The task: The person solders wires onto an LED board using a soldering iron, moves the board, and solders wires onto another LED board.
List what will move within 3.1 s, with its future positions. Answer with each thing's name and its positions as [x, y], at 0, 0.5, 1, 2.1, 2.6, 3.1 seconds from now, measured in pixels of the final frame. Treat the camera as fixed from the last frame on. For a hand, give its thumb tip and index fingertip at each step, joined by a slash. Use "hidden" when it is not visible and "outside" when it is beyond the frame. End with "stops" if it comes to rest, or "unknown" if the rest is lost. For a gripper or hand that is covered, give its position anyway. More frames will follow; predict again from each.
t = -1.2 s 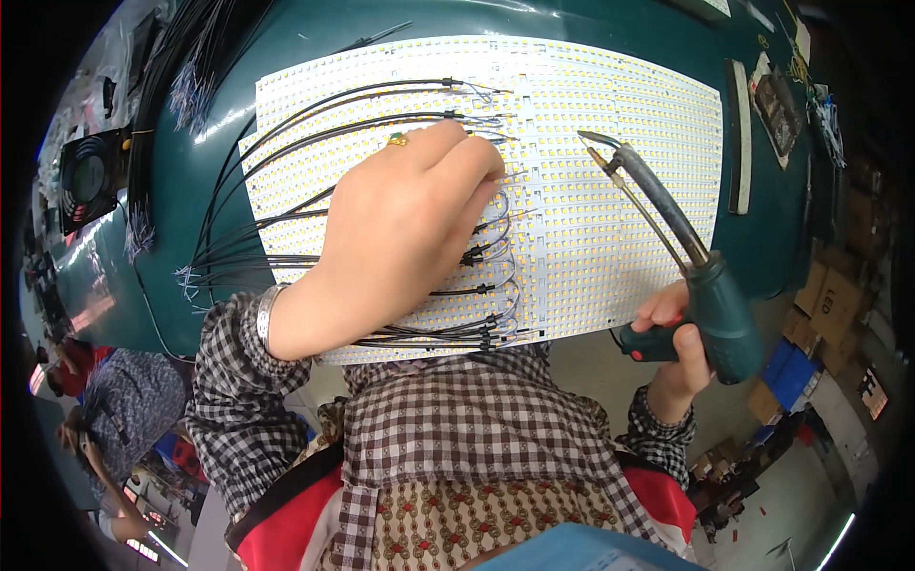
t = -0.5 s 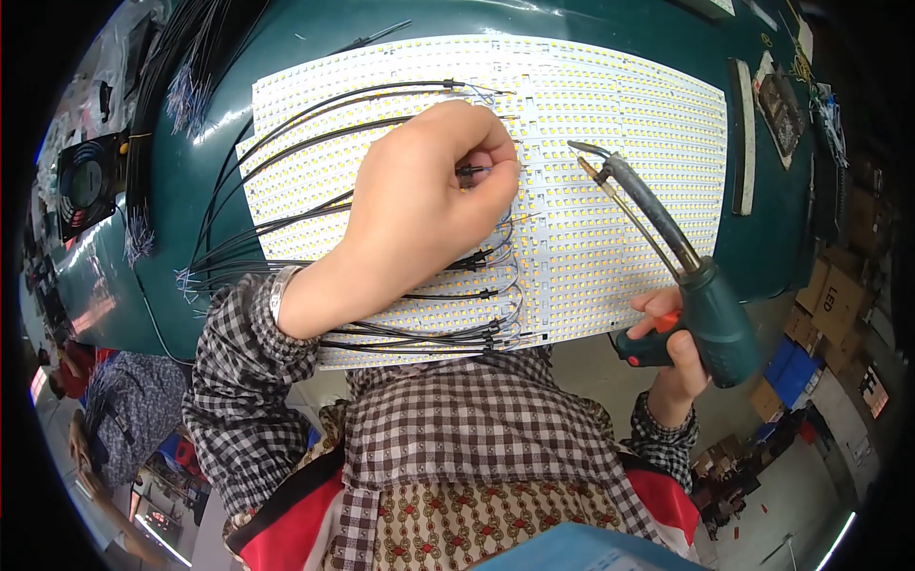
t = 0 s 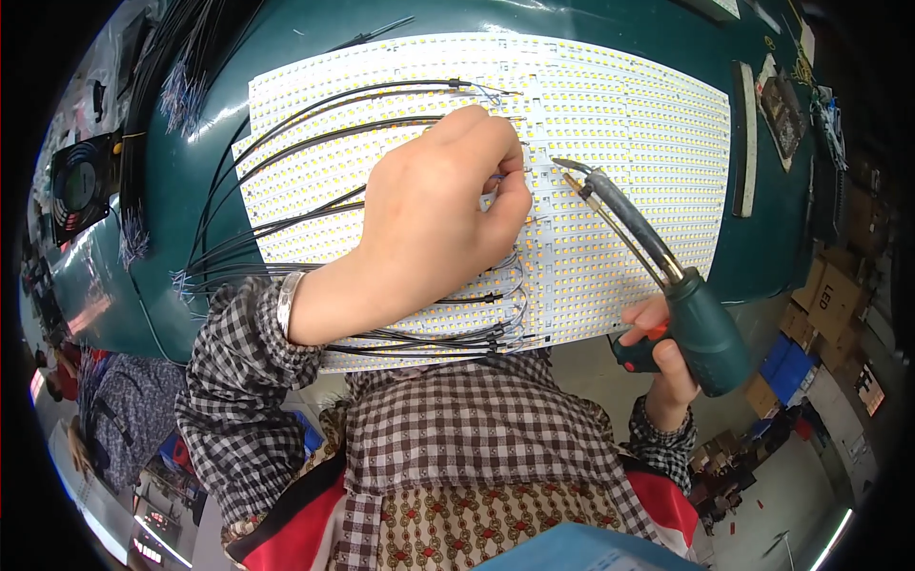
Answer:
left hand: [503, 171]/[503, 172] [505, 172]/[504, 171] [512, 172]/[504, 172] [503, 171]/[505, 169] [514, 174]/[508, 172] [495, 230]/[498, 200]
right hand: [664, 344]/[650, 295] [657, 348]/[642, 318] [653, 346]/[642, 321] [630, 347]/[647, 294] [658, 347]/[647, 325] [680, 342]/[661, 314]

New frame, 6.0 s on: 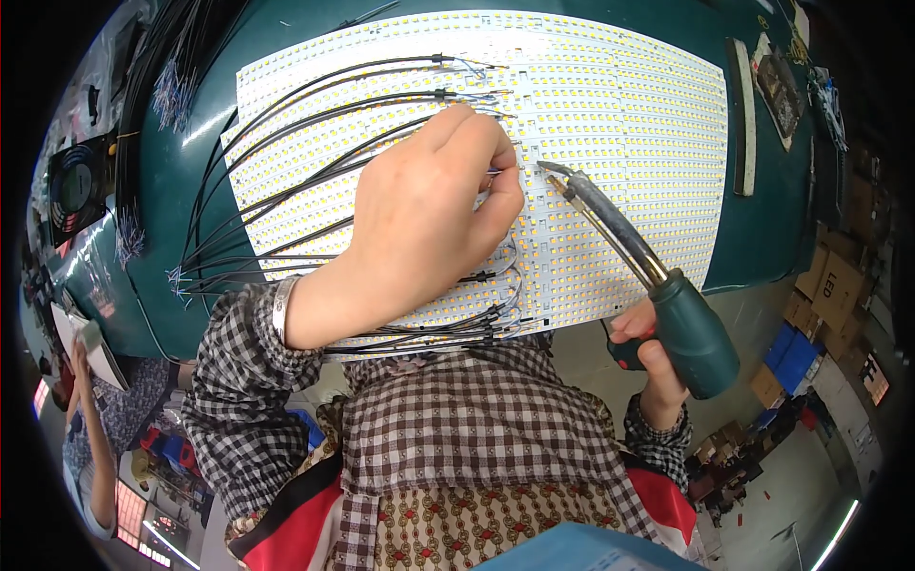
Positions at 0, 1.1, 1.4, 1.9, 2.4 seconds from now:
green soldering gun: [681, 304] [703, 303] [699, 303] [687, 311] [671, 311]
left hand: [500, 174]/[493, 170] [480, 192]/[486, 183] [486, 173]/[485, 165] [497, 186]/[493, 182] [498, 183]/[491, 177]
right hand: [631, 349]/[645, 288] [675, 340]/[656, 311] [670, 340]/[652, 292] [659, 347]/[642, 308] [622, 355]/[634, 293]

